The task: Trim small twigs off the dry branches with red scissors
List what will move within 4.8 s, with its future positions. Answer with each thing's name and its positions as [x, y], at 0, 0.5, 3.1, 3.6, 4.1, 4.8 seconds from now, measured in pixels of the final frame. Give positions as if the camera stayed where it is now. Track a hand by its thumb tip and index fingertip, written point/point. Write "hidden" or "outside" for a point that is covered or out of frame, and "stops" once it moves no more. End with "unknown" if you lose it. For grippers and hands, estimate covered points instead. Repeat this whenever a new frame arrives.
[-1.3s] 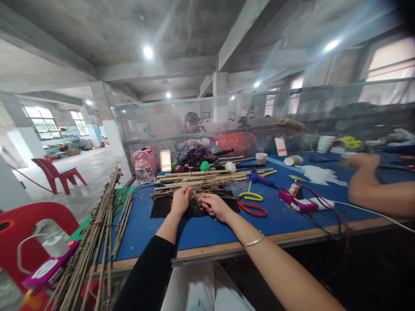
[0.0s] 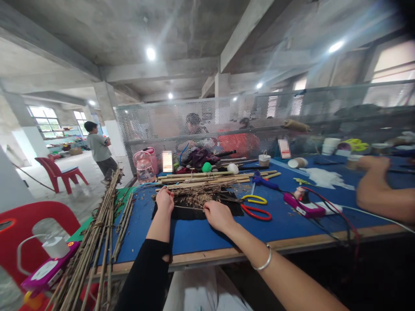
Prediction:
red and yellow scissors: [248, 206] [248, 206] hidden hidden [220, 209] [220, 209]
thin pale twig: [188, 207] [197, 218] stops
left hand: [170, 190]/[166, 186] [198, 192]/[200, 195] [195, 193]/[194, 196] [197, 193]/[196, 196] [194, 192]/[192, 192] [197, 196]/[194, 196]
right hand: [206, 209]/[204, 212] [199, 193]/[201, 190] unknown

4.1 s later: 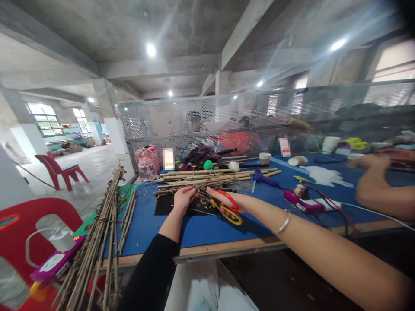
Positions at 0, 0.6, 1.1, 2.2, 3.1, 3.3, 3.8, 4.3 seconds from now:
red and yellow scissors: [222, 206] [223, 206] [235, 206] [230, 200] [235, 203] [211, 215] [204, 219] [204, 220]
left hand: [197, 189]/[194, 189] [199, 193]/[196, 193] [193, 192]/[195, 191] [188, 208]/[184, 202] [185, 192]/[181, 180] [166, 192]/[161, 182] [164, 195]/[165, 191] [162, 195]/[163, 191]
right hand: [210, 187]/[214, 208] [206, 190]/[213, 207] [214, 195]/[222, 206] [214, 187]/[217, 202] [216, 197]/[221, 204] [210, 214]/[206, 208] [206, 217]/[202, 211] [210, 219]/[205, 215]

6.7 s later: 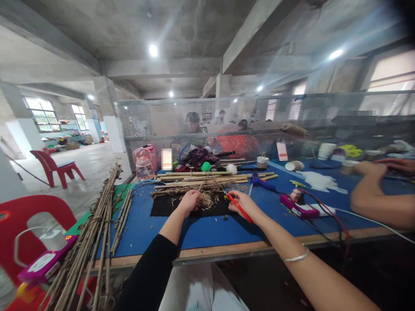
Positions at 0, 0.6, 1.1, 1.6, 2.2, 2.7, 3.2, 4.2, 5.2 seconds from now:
red and yellow scissors: [236, 206] [225, 187] [239, 191] [229, 201] [211, 186] [209, 197] [206, 199] stops
slender dry branch: [198, 194] [205, 204] [197, 202] [213, 201] [191, 195] [196, 203] [199, 205] stops
left hand: [204, 194]/[202, 196] [219, 197]/[217, 200] [208, 192]/[205, 196] [220, 205]/[220, 205] [195, 185]/[196, 187] [200, 192]/[199, 192] [204, 197]/[199, 197] [203, 196]/[199, 197] [202, 195]/[200, 196]
right hand: [229, 206]/[226, 197] [217, 189]/[220, 181] [230, 194]/[229, 186] [229, 200]/[227, 194] [205, 184]/[207, 179] [203, 198]/[204, 187] [199, 198]/[201, 188] [198, 200]/[202, 189] [198, 202]/[202, 189]

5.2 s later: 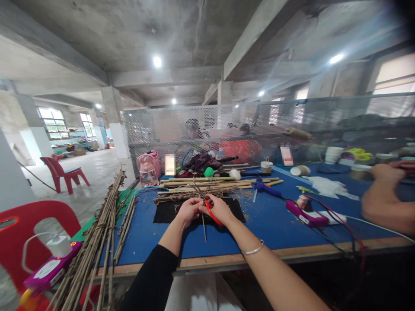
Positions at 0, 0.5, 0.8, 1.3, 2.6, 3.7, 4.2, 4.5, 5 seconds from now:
right hand: [201, 208]/[205, 196] [200, 209]/[204, 197] [201, 208]/[204, 201] [201, 210]/[205, 197] [201, 213]/[205, 199] [201, 216]/[206, 202] stops

